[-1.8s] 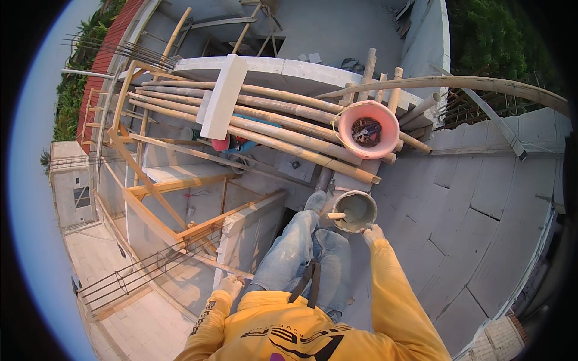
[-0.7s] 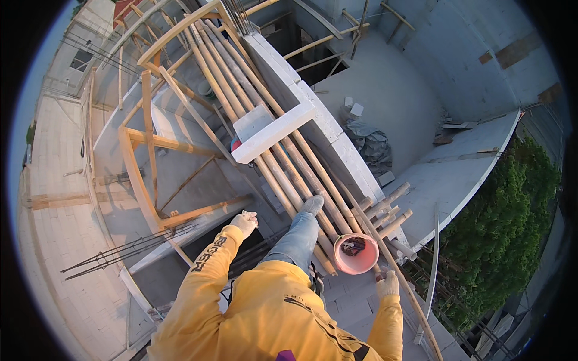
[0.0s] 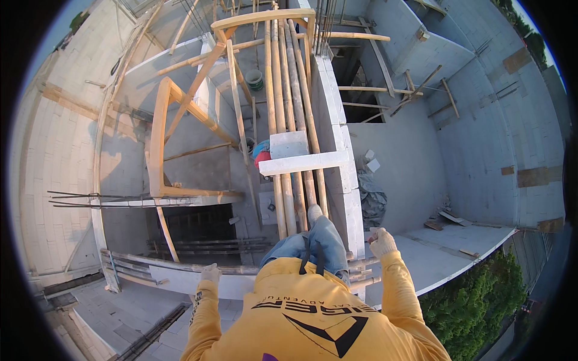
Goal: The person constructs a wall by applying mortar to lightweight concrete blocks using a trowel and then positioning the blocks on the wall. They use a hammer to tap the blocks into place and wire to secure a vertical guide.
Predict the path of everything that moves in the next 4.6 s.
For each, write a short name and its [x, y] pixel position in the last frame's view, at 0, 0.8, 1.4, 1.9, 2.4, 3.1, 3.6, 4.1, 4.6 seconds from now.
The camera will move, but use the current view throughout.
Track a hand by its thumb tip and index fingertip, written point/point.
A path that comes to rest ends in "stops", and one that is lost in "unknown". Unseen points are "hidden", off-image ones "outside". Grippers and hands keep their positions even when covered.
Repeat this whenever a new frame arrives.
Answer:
long white lightweight concrete block: [303, 163] [303, 163] [291, 166] [300, 167] [294, 184] [267, 180] [246, 195] [205, 240] [161, 322]
left hand: [217, 267]/[217, 262] [243, 266]/[238, 258] [315, 324]/[311, 322] [338, 311]/[336, 310] [336, 304]/[335, 303] [297, 314]/[294, 311] [313, 303]/[310, 302] [304, 312]/[303, 310] [203, 335]/[206, 329]
right hand: [372, 242]/[371, 233] [359, 200]/[361, 188] [320, 169]/[311, 148] [321, 167]/[313, 153] [329, 186]/[317, 172] [317, 177]/[302, 158] [291, 177]/[273, 160] [230, 231]/[212, 218] [164, 318]/[149, 315]

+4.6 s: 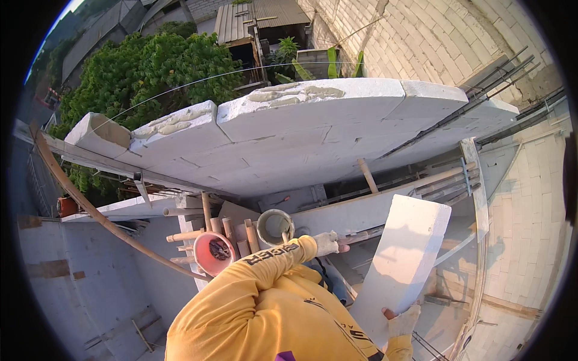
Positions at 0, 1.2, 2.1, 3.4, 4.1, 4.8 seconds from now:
long white lightweight concrete block: [404, 262] outside [205, 63] [204, 84] [194, 84] [218, 70]
left hand: [343, 246]/[341, 237] [301, 63]/[310, 64] [240, 79]/[246, 98] [231, 98]/[239, 112] [228, 98]/[233, 114] [222, 101]/[238, 112]
right hand: [382, 311]/[411, 292] outside [217, 48]/[195, 23] [208, 76]/[183, 47] [187, 85]/[168, 58] [184, 87]/[168, 56]

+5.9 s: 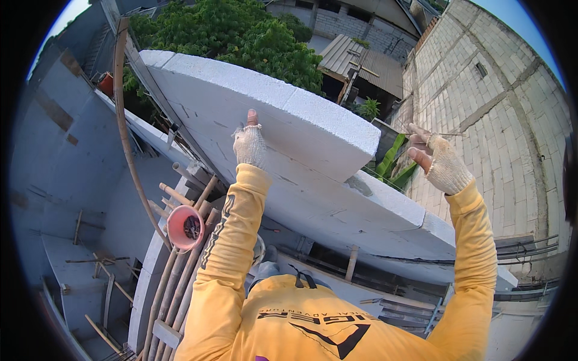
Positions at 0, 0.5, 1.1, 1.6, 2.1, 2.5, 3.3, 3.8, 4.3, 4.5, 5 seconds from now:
long white lightweight concrete block: [271, 113] [269, 117] [270, 110] [270, 110] [270, 110] [270, 110] [270, 110] [270, 110] [270, 110] [270, 110] [268, 100]
claw hammer with wooden handle: hidden hidden hidden hidden hidden hidden [229, 288] [265, 280] [308, 277] [318, 252] [257, 187]
left hand: [251, 113]/[251, 128] [227, 71]/[212, 95] [216, 274]/[212, 273] [216, 284]/[220, 285] [220, 259]/[215, 262] [235, 268]/[229, 269] [233, 298]/[229, 299] [248, 302]/[246, 297] [289, 267]/[285, 245] [254, 167]/[234, 161] [249, 70]/[222, 90]
right hand: [410, 152]/[413, 127] [391, 227]/[392, 203] [361, 293]/[364, 289] [356, 265]/[355, 257] [348, 310]/[347, 308] [358, 300]/[358, 300] [348, 291]/[351, 291] [290, 277]/[284, 261] [331, 285]/[334, 280] [337, 266]/[341, 262] [255, 184]/[263, 182]

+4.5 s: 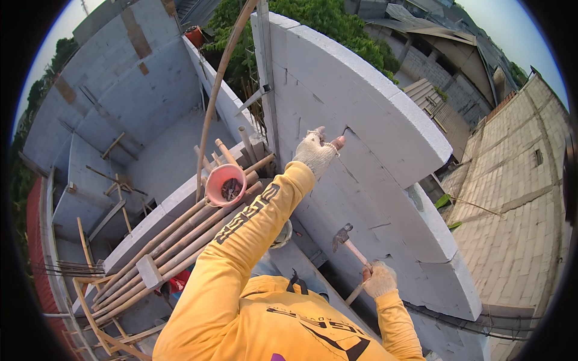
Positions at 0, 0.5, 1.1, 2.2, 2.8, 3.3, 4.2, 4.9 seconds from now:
long white lightweight concrete block: [370, 101] [367, 96] [367, 97] [365, 102] [367, 108] [367, 111] [358, 108] [324, 96]
claw hammer with wooden handle: [353, 249] [330, 165] [296, 94] [414, 150] [436, 125] [484, 125] [452, 151] [384, 3]
left hand: [343, 141]/[321, 132] [362, 66]/[330, 73] [357, 64]/[323, 72] [354, 66]/[320, 73] [352, 61]/[321, 69] [347, 58]/[319, 70] [338, 57]/[315, 69] [328, 61]/[318, 66]
right hand: [365, 268]/[369, 267] [330, 161]/[337, 162] [311, 118]/[316, 117] [412, 180]/[407, 186] [441, 149]/[444, 169] [480, 153]/[468, 167] [459, 180]/[458, 195] [422, 47]/[420, 45]

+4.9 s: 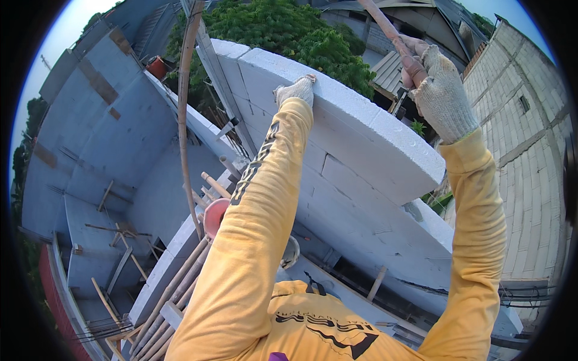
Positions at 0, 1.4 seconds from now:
long white lightweight concrete block: [339, 122] [379, 133]
claw hammer with wooden handle: [387, 29] [416, 275]
left hand: [338, 85]/[329, 90] [349, 79]/[335, 89]
right hand: [431, 78]/[429, 72] [406, 293]/[394, 296]

